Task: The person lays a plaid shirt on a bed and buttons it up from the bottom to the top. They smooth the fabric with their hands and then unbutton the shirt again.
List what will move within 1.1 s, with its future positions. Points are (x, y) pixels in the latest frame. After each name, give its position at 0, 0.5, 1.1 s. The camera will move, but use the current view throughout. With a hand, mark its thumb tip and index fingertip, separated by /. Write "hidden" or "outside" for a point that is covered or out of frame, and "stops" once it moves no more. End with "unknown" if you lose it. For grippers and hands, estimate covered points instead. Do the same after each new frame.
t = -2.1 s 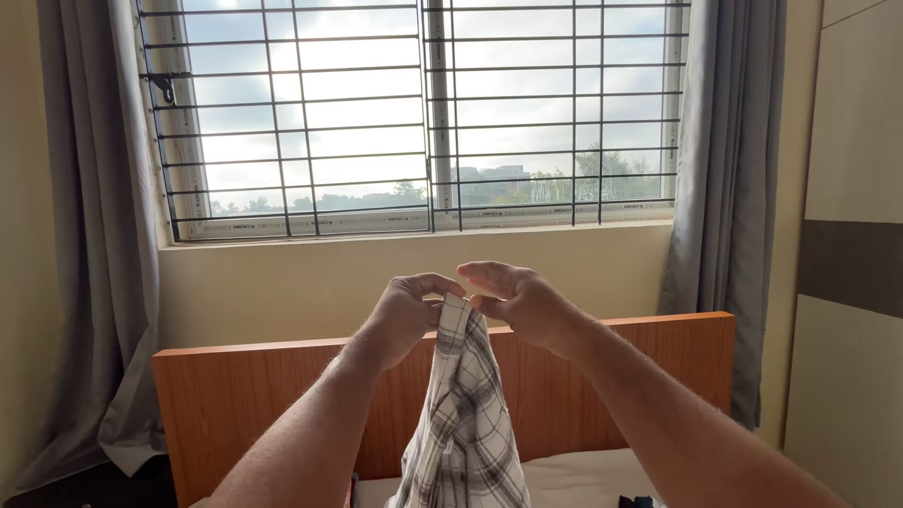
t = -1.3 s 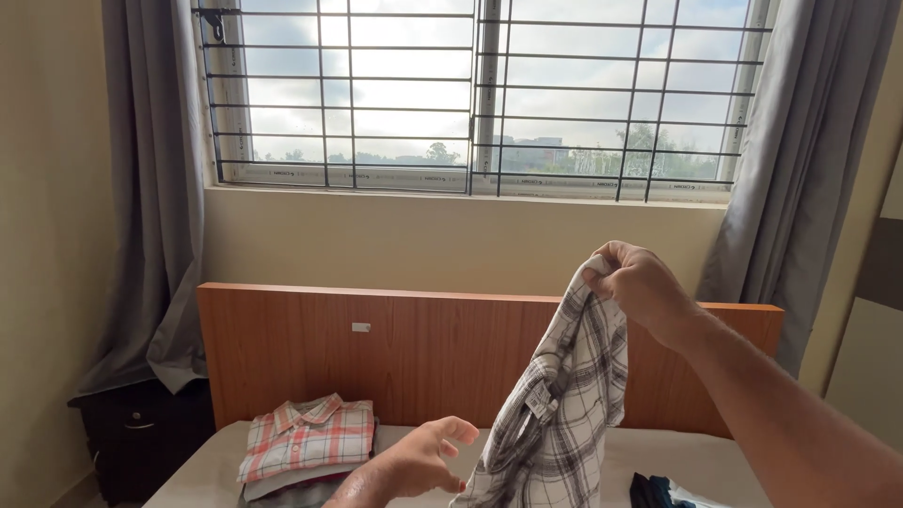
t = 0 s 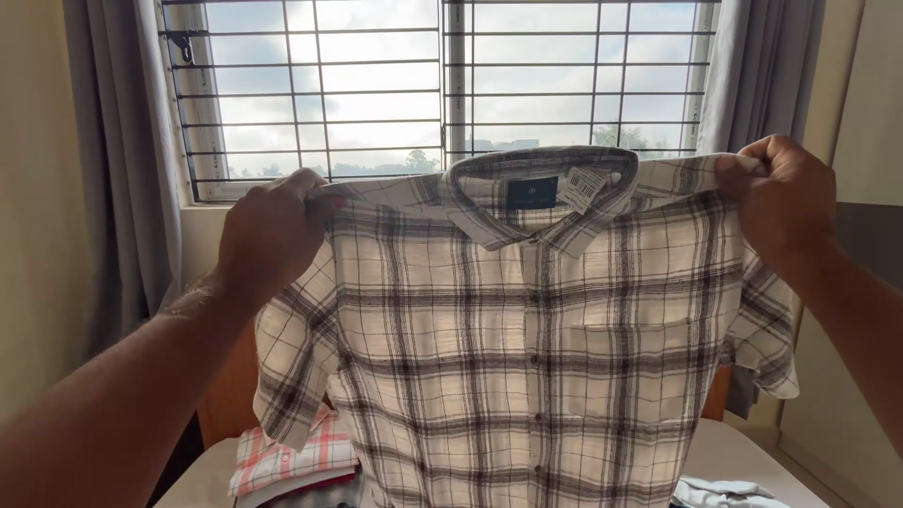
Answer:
white and brown plaid short-sleeve shirt: (533, 374) (556, 392) (565, 364)
left hand: (340, 201)/(321, 197) (364, 210)/(343, 204) (388, 235)/(372, 230)
right hand: (715, 164)/(733, 173) (718, 178)/(746, 183) (711, 200)/(723, 208)

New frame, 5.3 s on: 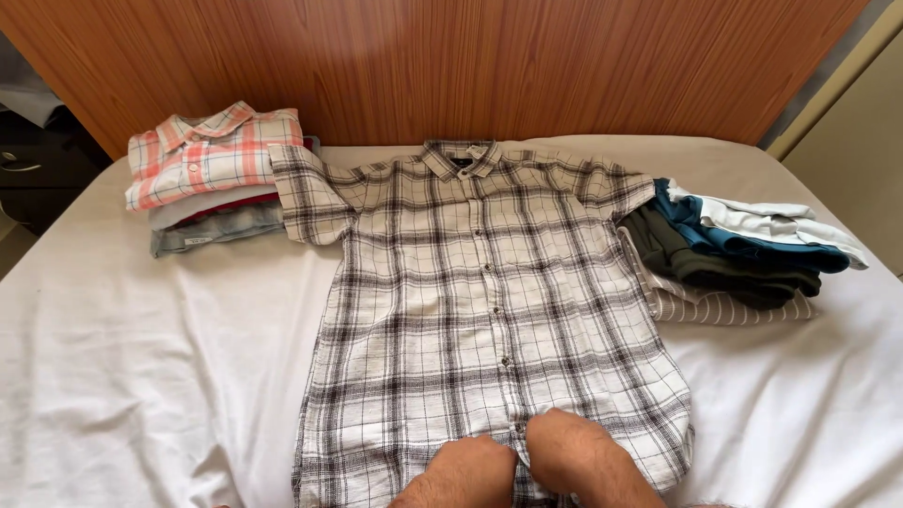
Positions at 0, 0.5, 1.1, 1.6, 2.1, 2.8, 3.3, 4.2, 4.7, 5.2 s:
left hand: (501, 475)/(499, 474) (510, 438)/(509, 439) (518, 441)/(513, 437) (514, 433)/(512, 440) (511, 425)/(514, 442) (519, 433)/(505, 440) (511, 429)/(521, 428) (528, 448)/(518, 420) (521, 440)/(517, 408) (510, 422)/(511, 412)

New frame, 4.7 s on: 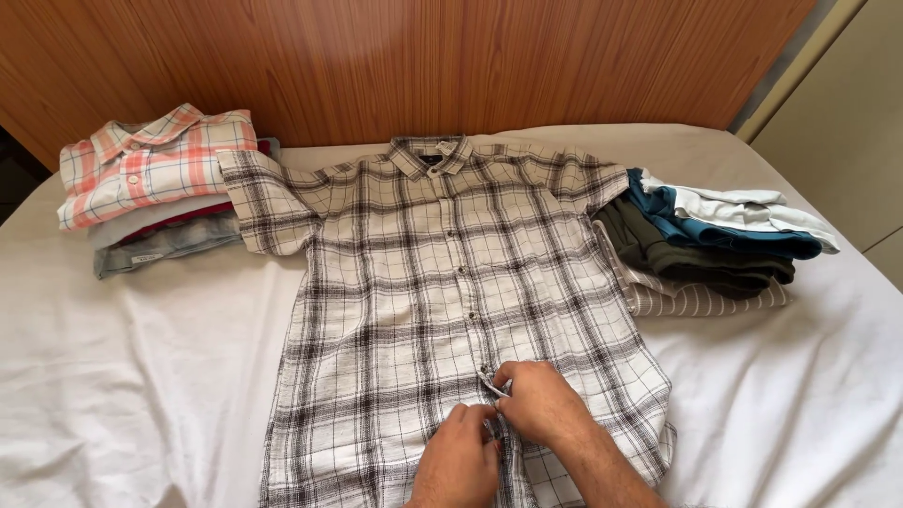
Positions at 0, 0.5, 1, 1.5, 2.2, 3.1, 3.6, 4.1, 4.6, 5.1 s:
left hand: (495, 451)/(490, 417) (482, 433)/(483, 422) (492, 427)/(482, 419) (476, 370)/(466, 372) (472, 375)/(468, 379) (474, 374)/(476, 379) (472, 368)/(468, 379) (473, 366)/(468, 376) (465, 373)/(476, 363) (483, 376)/(482, 372)
right hand: (502, 404)/(500, 387) (512, 412)/(496, 395) (489, 392)/(490, 387) (495, 384)/(492, 375) (491, 379)/(490, 369) (486, 387)/(487, 372) (486, 386)/(489, 379) (489, 382)/(487, 372) (493, 381)/(487, 374) (491, 382)/(482, 378)

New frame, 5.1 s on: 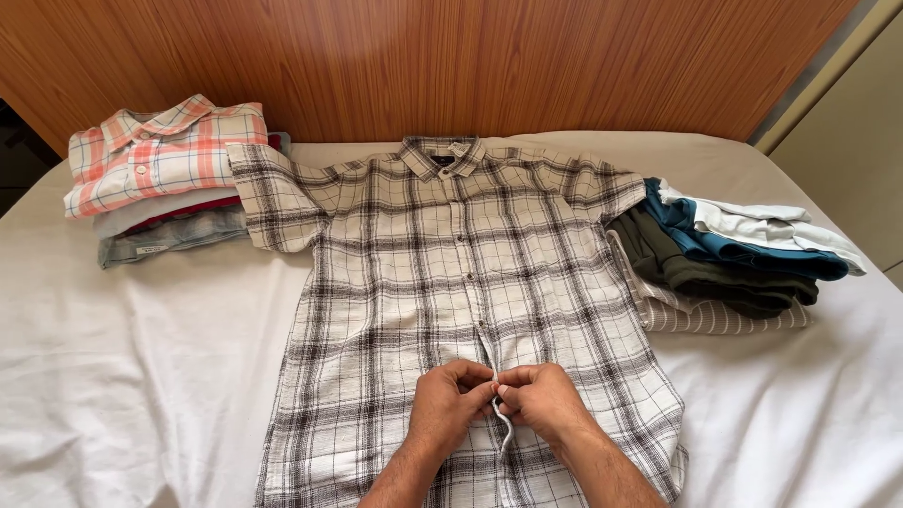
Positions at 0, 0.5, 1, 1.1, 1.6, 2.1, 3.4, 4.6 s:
left hand: (494, 384)/(492, 380) (486, 380)/(486, 379) (487, 381)/(483, 379) (479, 378)/(475, 375) (483, 377)/(480, 376) (472, 328)/(465, 325) (474, 310)/(465, 321) (471, 312)/(474, 315)
right hand: (501, 391)/(492, 386) (525, 368)/(521, 377) (521, 362)/(525, 369) (528, 361)/(528, 368) (490, 356)/(502, 359) (493, 341)/(491, 318) (484, 328)/(485, 319) (490, 327)/(485, 317)

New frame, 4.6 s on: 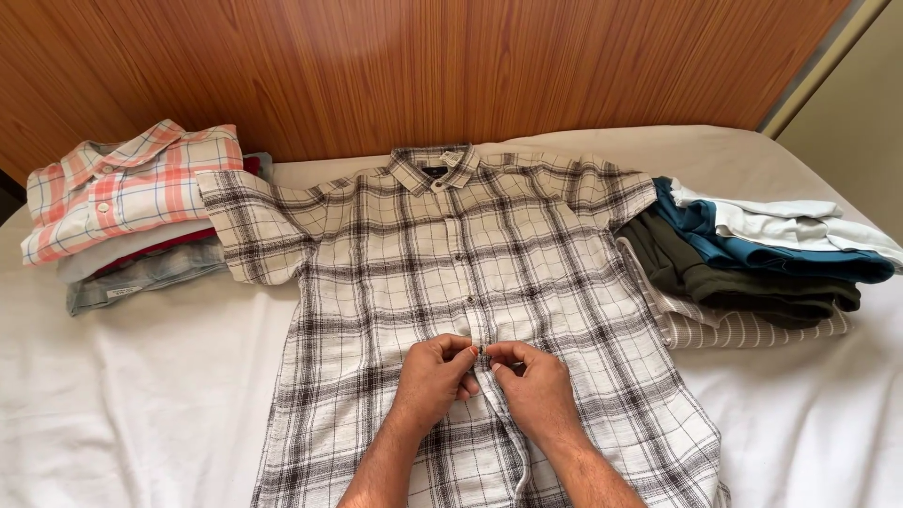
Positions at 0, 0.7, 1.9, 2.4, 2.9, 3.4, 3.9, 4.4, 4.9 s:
white and brown plaid short-sleeve shirt: (477, 349) (476, 349) (477, 346) (472, 342) (470, 335) (474, 327) (471, 316) stops
left hand: (473, 348)/(476, 350) (476, 356)/(486, 342) (485, 360)/(474, 336) (480, 356)/(474, 336) (462, 327)/(459, 319) (474, 302)/(462, 301) (469, 300)/(463, 307) (474, 294)/(471, 302) (467, 292)/(476, 291)
right hand: (496, 366)/(489, 353) (490, 368)/(490, 356) (509, 354)/(514, 349) (487, 349)/(500, 335) (478, 322)/(480, 304) (491, 288)/(484, 293) (481, 301)/(482, 297) (481, 297)/(481, 300) (485, 291)/(483, 296)

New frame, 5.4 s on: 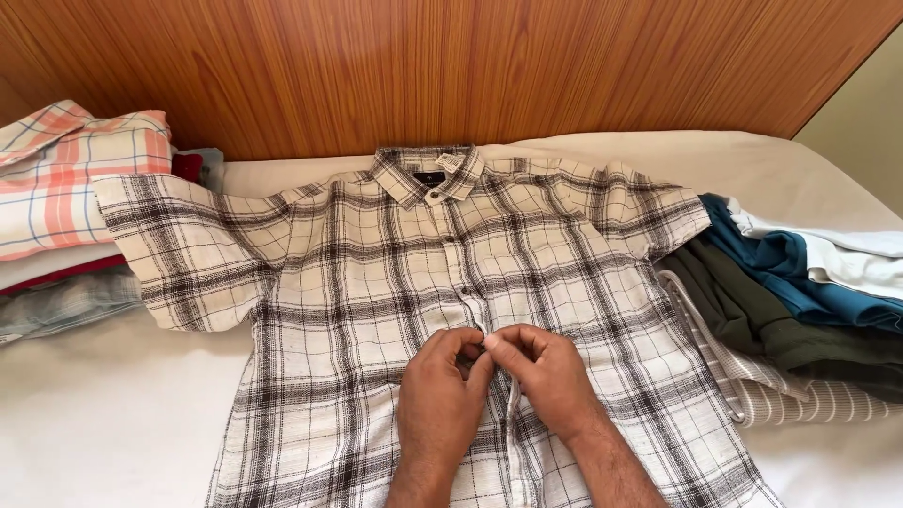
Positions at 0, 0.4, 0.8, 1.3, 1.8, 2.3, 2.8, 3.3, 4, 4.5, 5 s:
white and brown plaid short-sleeve shirt: (477, 371) (476, 368) (471, 368) (472, 368) (474, 371) (470, 363) (469, 365) (465, 357) (468, 354) stops
left hand: (489, 355)/(479, 340) (480, 352)/(469, 345) (483, 349)/(473, 341) (470, 337)/(465, 336) (468, 286)/(446, 284) (461, 292)/(460, 293) (454, 292)/(454, 296) (448, 285)/(446, 289) (452, 285)/(452, 277) (454, 285)/(453, 289) (453, 281)/(456, 286)
right hand: (499, 339)/(490, 348) (509, 335)/(504, 339) (510, 330)/(513, 330) (507, 341)/(511, 325) (510, 340)/(501, 345) (510, 320)/(498, 349) (475, 271)/(472, 265) (472, 290)/(470, 281) (465, 284)/(465, 280) (471, 278)/(469, 277) (471, 278)/(470, 277)

